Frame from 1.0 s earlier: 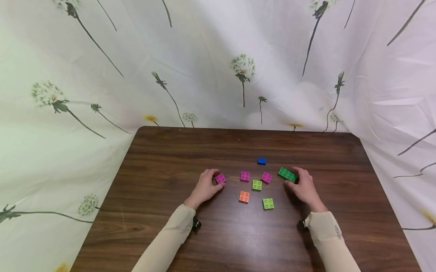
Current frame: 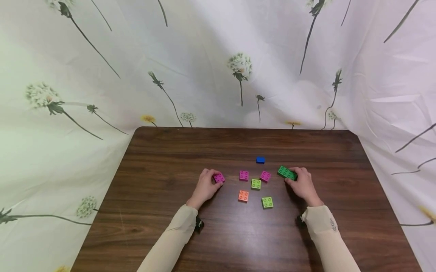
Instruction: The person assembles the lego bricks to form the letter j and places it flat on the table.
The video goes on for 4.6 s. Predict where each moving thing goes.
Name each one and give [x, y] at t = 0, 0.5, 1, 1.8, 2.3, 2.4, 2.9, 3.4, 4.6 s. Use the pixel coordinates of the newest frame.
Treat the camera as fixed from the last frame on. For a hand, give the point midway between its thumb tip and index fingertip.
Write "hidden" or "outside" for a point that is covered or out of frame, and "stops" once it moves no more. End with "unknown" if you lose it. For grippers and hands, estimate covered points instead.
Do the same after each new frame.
dark green long lego brick: [287, 173] [290, 173] [292, 173] [288, 174] [272, 183] [269, 186] [254, 202] [253, 218] [251, 215]
right hand: [279, 174] [282, 173] [285, 173] [280, 175] [264, 185] [261, 187] [245, 202] [244, 218] [244, 217]

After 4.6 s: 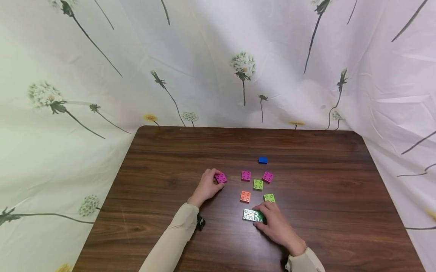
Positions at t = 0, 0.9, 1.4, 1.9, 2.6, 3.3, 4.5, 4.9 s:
magenta square lego brick: [221, 178] [220, 178] [220, 177] [222, 183] [232, 204] [241, 213] stops
left hand: [214, 179] [214, 179] [213, 178] [216, 183] [226, 205] [235, 214] stops

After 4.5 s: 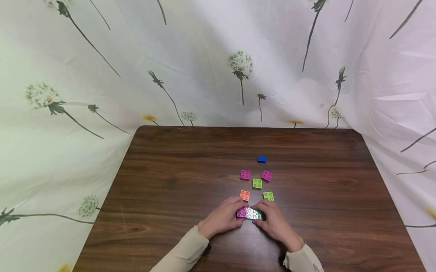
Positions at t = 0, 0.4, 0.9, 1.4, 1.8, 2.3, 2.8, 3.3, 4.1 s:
lime green square lego brick: [268, 196] [268, 196] [268, 196] [268, 196] [268, 196] [268, 198] [270, 199] [272, 198] [266, 210]
right hand: [244, 215] [243, 216] [243, 216] [248, 204] [257, 198] [257, 199] [259, 199] [259, 196] [252, 211]

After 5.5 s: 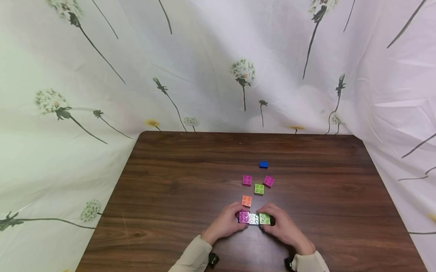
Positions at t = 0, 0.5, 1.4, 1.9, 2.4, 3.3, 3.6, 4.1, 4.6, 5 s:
right hand: [250, 220] [249, 220] [249, 219] [257, 205] [263, 187] [260, 181] [261, 183] [263, 185] [265, 187] [267, 187]

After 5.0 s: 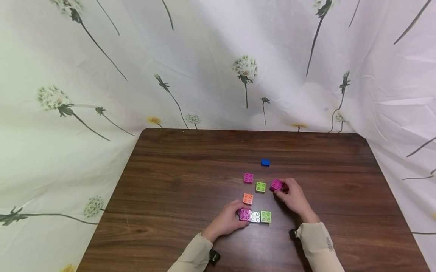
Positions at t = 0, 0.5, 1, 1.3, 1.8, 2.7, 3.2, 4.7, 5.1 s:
magenta square lego brick: [277, 185] [281, 186] [280, 192] [273, 201] [267, 212] [267, 215] stops
right hand: [269, 186] [272, 186] [270, 192] [263, 201] [258, 212] [256, 216] stops

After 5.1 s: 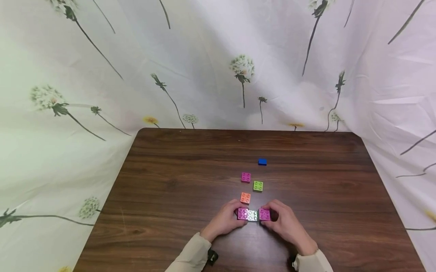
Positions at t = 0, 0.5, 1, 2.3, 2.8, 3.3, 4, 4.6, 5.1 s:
lime green square lego brick: [258, 186] [258, 186] [258, 186] [258, 186] [258, 186] [258, 186] [260, 186] [267, 185] [270, 183]
right hand: [253, 217] [252, 216] [250, 217] [251, 188] [249, 186] [249, 186] [251, 187] [258, 186] [260, 184]

